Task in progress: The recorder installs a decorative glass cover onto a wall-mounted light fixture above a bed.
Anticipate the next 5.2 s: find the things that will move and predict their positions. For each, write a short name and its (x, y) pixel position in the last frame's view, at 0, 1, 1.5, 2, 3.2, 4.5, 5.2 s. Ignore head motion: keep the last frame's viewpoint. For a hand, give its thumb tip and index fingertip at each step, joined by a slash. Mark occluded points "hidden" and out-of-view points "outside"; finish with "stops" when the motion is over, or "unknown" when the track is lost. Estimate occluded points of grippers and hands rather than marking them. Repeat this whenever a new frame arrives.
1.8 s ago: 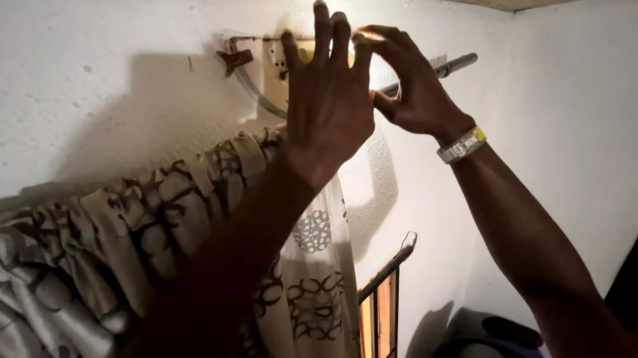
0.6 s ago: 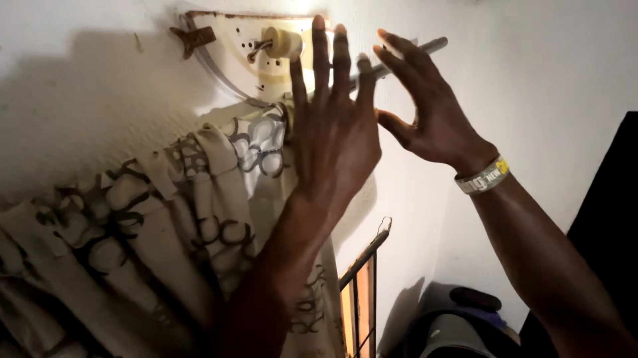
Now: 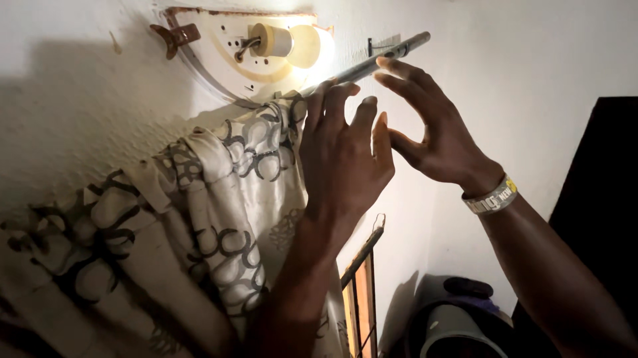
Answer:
textured glass lamp cover: hidden outside outside outside outside outside (446, 327)
left hand: (381, 118)/(371, 100) (429, 292)/(420, 305) (424, 356)/outside outside outside outside (431, 301)/(429, 299)
right hand: (377, 137)/(376, 74) (430, 286)/(437, 299) (438, 355)/outside outside outside outside (446, 321)/(456, 303)

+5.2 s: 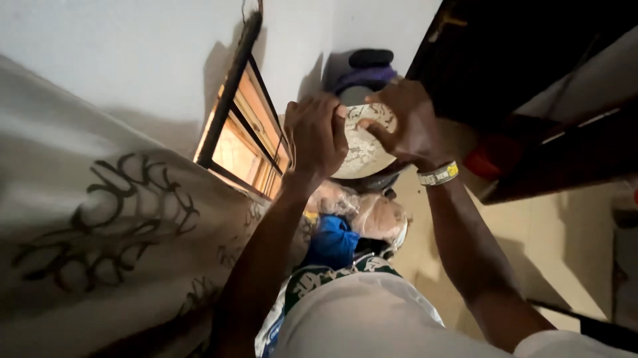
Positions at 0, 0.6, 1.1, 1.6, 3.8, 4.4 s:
textured glass lamp cover: (361, 141) (382, 61) outside hidden hidden hidden
left hand: (341, 109)/(339, 106) outside/(340, 6) outside unknown
right hand: (359, 125)/(371, 100) outside/(426, 20) outside unknown

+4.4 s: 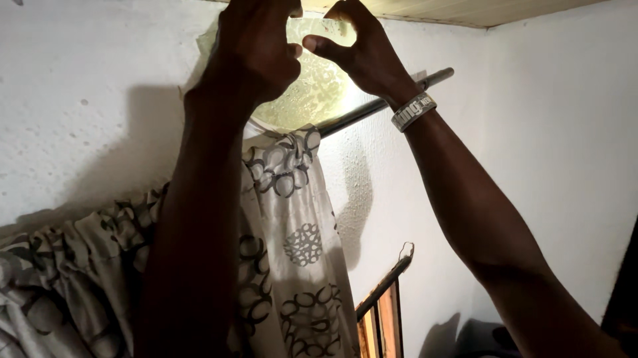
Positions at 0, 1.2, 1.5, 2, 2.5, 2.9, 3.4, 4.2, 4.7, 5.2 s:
textured glass lamp cover: (299, 80) (303, 88) (283, 86) (285, 86) (283, 87) (287, 82) (295, 73) (297, 68) (292, 70) (291, 75)
left hand: (293, 46)/(294, 11) (300, 71)/(296, 36) (320, 89)/(305, 37) (309, 91)/(306, 48) (349, 70)/(329, 51) (342, 62)/(312, 54) (354, 38)/(329, 28) (352, 32)/(340, 22) (350, 28)/(341, 21) (348, 50)/(334, 26)
right hand: (308, 48)/(328, 20) (326, 86)/(343, 43) (324, 84)/(338, 61) (346, 90)/(341, 43) (356, 85)/(361, 40) (358, 74)/(361, 31) (364, 56)/(366, 5) (363, 62)/(359, 15) (363, 63)/(354, 17) (361, 67)/(351, 17)

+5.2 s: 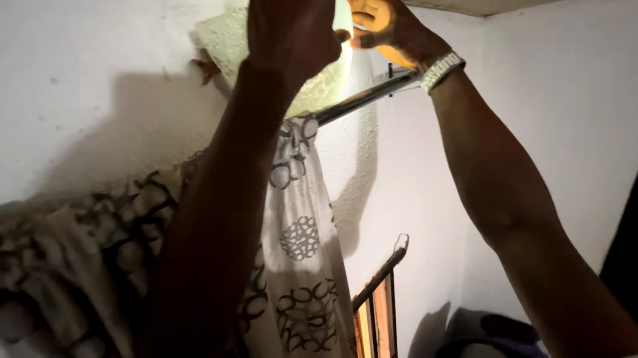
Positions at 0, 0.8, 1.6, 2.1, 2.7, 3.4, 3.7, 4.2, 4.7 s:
textured glass lamp cover: (279, 58) (281, 69) (281, 77) (287, 69) stops
left hand: (341, 31)/(325, 3) (332, 68)/(319, 10) (324, 82)/(307, 33) (301, 81)/(289, 27) (291, 85)/(264, 29) (287, 91)/(235, 20) (289, 94)/(239, 22) (293, 103)/(255, 25) (361, 122)/(326, 81)
right hand: (354, 50)/outside (345, 69)/(341, 13) (341, 81)/(341, 36) (340, 81)/(340, 36) (343, 81)/(342, 32) (338, 70)/(342, 19) (336, 74)/(345, 21) (343, 76)/(353, 15) (356, 86)/(369, 26)

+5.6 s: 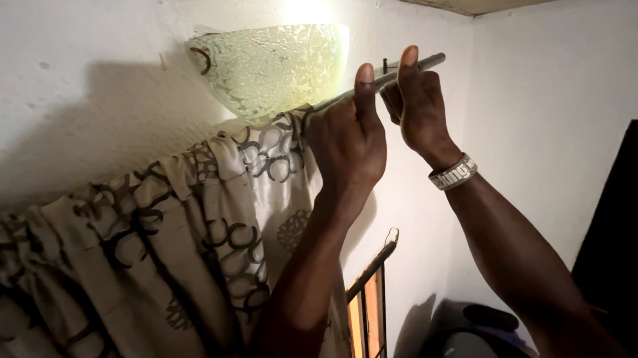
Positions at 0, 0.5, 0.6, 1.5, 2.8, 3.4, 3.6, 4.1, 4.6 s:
left hand: (365, 73)/(373, 126) (376, 85)/(373, 137) (379, 94)/(376, 135) (427, 215)/(418, 221) outside/(457, 338) outside outside outside outside
right hand: (414, 55)/(412, 107) (411, 66)/(429, 120) (411, 78)/(431, 129) (434, 212)/(443, 228) (469, 357)/(477, 334) outside outside outside outside

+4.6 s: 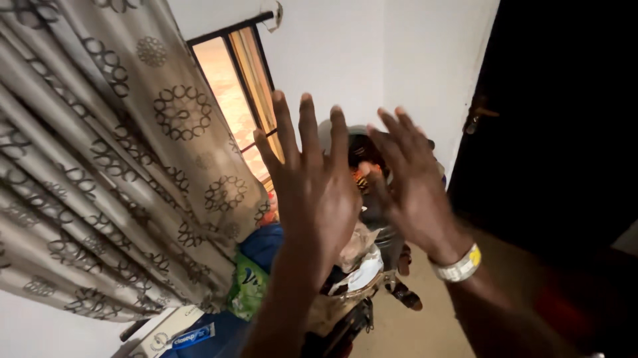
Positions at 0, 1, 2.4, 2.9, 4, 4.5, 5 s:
left hand: (335, 162)/(333, 113) (246, 129)/outside outside (386, 99)/(350, 8) (258, 264)/(231, 227) (244, 230)/(224, 201) (196, 219)/(189, 196)
right hand: (367, 172)/(375, 127) (316, 169)/outside (607, 1)/outside (393, 87)/(403, 38) (263, 238)/(273, 213) (261, 218)/(259, 185) (217, 214)/(214, 189)

